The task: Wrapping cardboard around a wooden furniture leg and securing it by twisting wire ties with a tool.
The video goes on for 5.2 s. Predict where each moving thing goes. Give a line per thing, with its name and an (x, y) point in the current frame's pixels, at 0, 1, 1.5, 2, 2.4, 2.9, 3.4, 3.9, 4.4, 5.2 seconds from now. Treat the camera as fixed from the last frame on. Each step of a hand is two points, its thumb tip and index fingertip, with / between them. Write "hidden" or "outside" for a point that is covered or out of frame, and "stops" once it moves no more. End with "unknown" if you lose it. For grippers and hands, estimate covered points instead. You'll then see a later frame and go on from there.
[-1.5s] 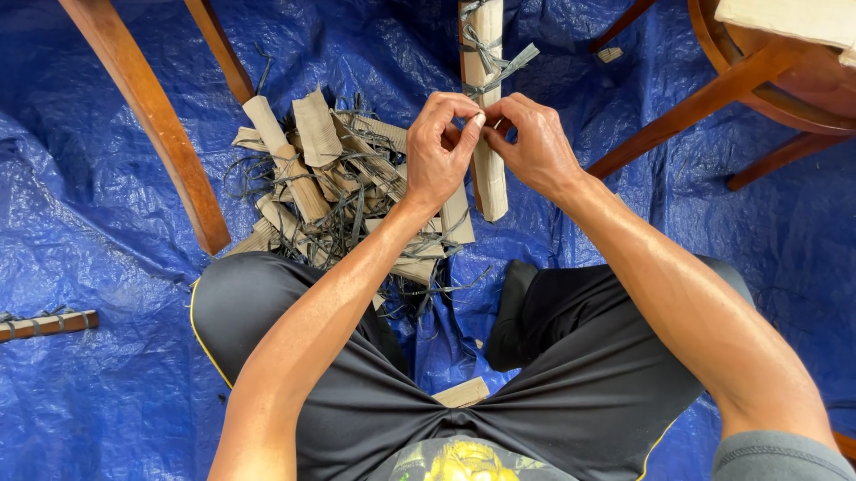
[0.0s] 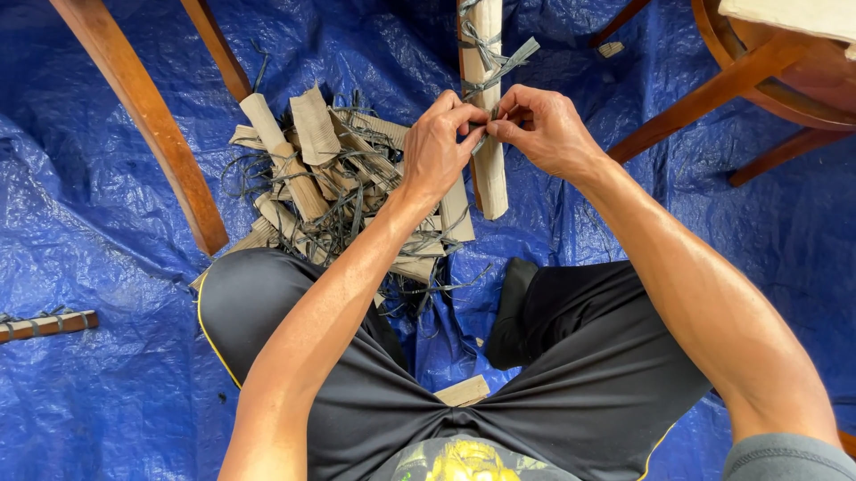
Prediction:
gray plastic tie string: (484, 131) (486, 120) (490, 121) (489, 120) (492, 120) (496, 119) (492, 121) (491, 118) (496, 122) (496, 111)
left hand: (485, 129)/(485, 120) (478, 118)/(484, 107) (485, 123)/(489, 111) (477, 125)/(474, 118) (477, 124)/(478, 115) (491, 124)/(491, 117) (473, 138)/(472, 127) (382, 213)/(384, 215) (380, 207)/(383, 208) (453, 137)/(454, 124)
right hand: (491, 125)/(499, 122) (501, 120)/(503, 111) (502, 122)/(505, 114) (506, 123)/(506, 116) (511, 120)/(514, 114) (506, 112)/(509, 110) (516, 95)/(524, 87) (523, 107)/(533, 114) (504, 132)/(515, 131) (590, 78)/(573, 94)

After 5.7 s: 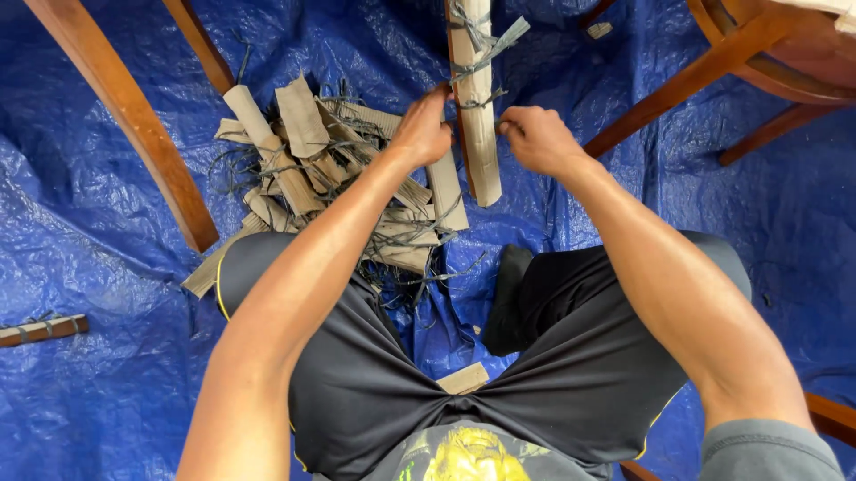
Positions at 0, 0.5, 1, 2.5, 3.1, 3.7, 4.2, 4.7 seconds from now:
gray plastic tie string: (492, 124) (499, 126) (493, 140) (481, 141) (478, 131) (474, 134) (477, 130) (477, 126)
left hand: (443, 125)/(451, 91) (451, 136)/(452, 139) (446, 145)/(442, 152) (472, 136)/(461, 146) (444, 119)/(457, 124) (436, 122)/(453, 138) (477, 131)/(474, 131) (466, 136)/(463, 141)
right hand: (505, 125)/(500, 124) (508, 124)/(507, 118) (501, 136)/(490, 131) (494, 151)/(486, 137) (508, 127)/(516, 135) (492, 116)/(501, 126) (481, 136)/(478, 129) (480, 121)/(489, 129)

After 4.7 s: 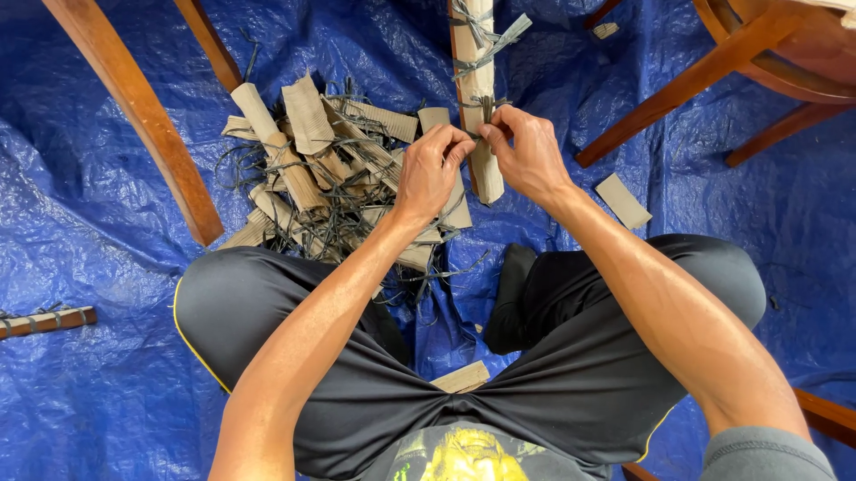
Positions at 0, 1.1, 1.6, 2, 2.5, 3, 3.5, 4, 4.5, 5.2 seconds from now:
left hand: (470, 141)/(467, 145) (486, 141)/(479, 137) (480, 131)/(488, 117) (483, 134)/(482, 128) (460, 128)/(457, 127) (393, 181)/(401, 168) (398, 220)/(403, 225) (440, 253)/(444, 235) (482, 210)/(484, 210) (508, 234)/(519, 213)
right hand: (484, 126)/(493, 134) (495, 138)/(498, 129) (501, 134)/(501, 128) (500, 135)/(499, 131) (511, 137)/(514, 135) (506, 130)/(521, 129) (487, 150)/(503, 152) (485, 156)/(497, 153) (517, 157)/(520, 176) (529, 184)/(526, 178)

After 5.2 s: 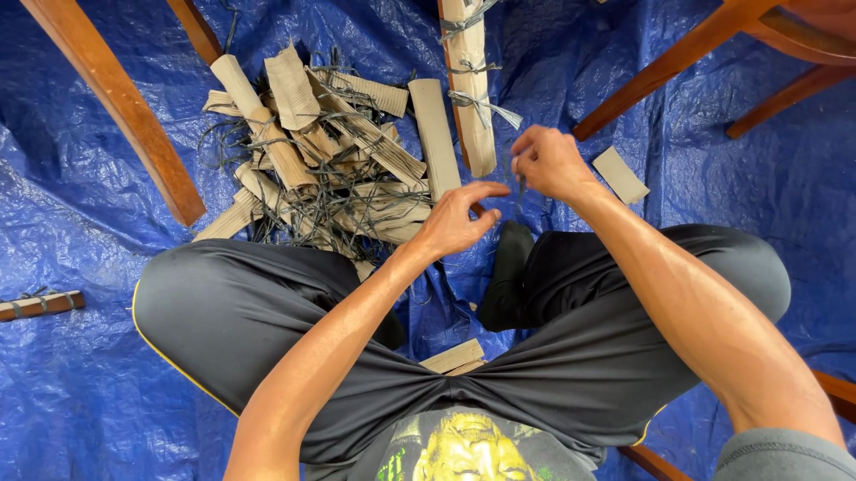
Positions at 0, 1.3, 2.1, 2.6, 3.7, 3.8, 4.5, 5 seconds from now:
gray plastic tie string: (519, 180) (497, 138) (467, 156) (459, 163) (465, 166) (475, 166) (488, 157) (473, 138)
left hand: (500, 214)/(511, 192) (438, 154)/(434, 158) (456, 176)/(448, 179) (453, 175)/(447, 175) (451, 141)/(462, 138) (470, 153)/(469, 142) (470, 137)/(481, 163) (425, 124)/(432, 133)
right hand: (522, 160)/(519, 153) (490, 178)/(510, 182) (478, 148)/(486, 143) (467, 170)/(475, 165) (478, 163)/(467, 151) (485, 159)/(477, 146) (484, 157)/(488, 150) (497, 145)/(506, 150)

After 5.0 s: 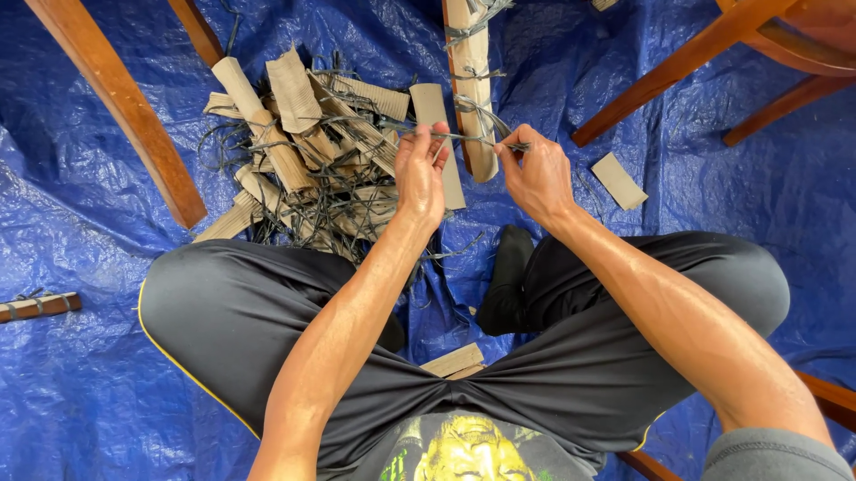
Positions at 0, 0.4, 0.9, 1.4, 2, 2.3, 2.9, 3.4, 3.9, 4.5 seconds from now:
gray plastic tie string: (473, 138) (477, 139) (475, 140) (481, 140) (482, 145) (487, 150) (496, 148) (492, 149) (486, 148) (488, 143)
left hand: (426, 123)/(432, 132) (414, 114)/(421, 129) (417, 119)/(423, 132) (472, 138)/(462, 144) (476, 142)/(484, 149) (477, 146)/(484, 153) (479, 149)/(487, 154) (475, 149)/(477, 151) (482, 155)/(471, 145) (462, 134)/(457, 135)
right hand: (498, 145)/(506, 150) (518, 136)/(525, 151) (490, 147)/(507, 133) (491, 138)/(500, 149) (486, 149)/(487, 159) (481, 167)/(475, 166) (488, 156)/(486, 162) (492, 151)/(483, 164) (491, 142)/(487, 163) (512, 131)/(508, 150)

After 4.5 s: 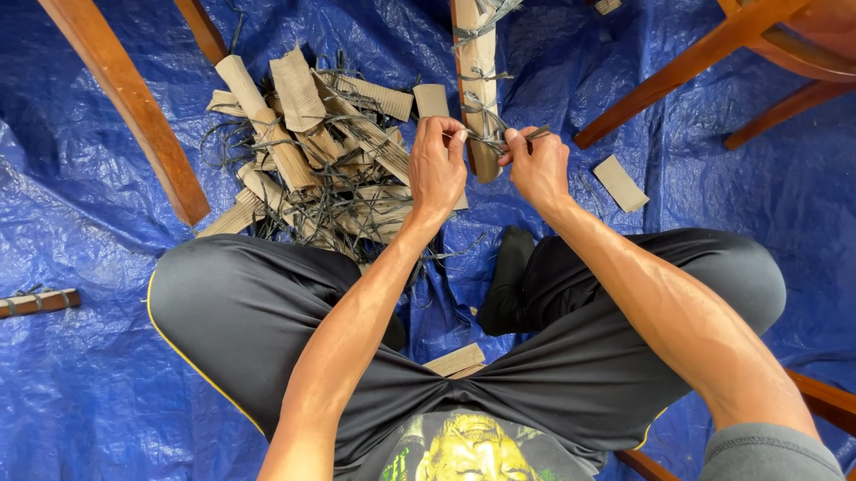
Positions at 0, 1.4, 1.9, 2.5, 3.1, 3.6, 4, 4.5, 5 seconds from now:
gray plastic tie string: hidden hidden hidden hidden hidden hidden hidden (345, 195) (422, 183)
left hand: (460, 130)/(455, 132) (383, 227)/(381, 220) (366, 214)/(361, 203) (336, 225)/(303, 225) (337, 224)/(334, 224) (341, 214)/(332, 213) (363, 222)/(360, 212) (354, 195)/(352, 184) (405, 178)/(397, 166)
right hand: (510, 128)/(505, 147) (526, 122)/(522, 117) (521, 122)/(516, 118) (513, 129)/(510, 126) (508, 142)/(505, 142) (504, 148)/(502, 146) (501, 153)/(498, 150) (498, 152)/(495, 150) (470, 184)/(463, 176)

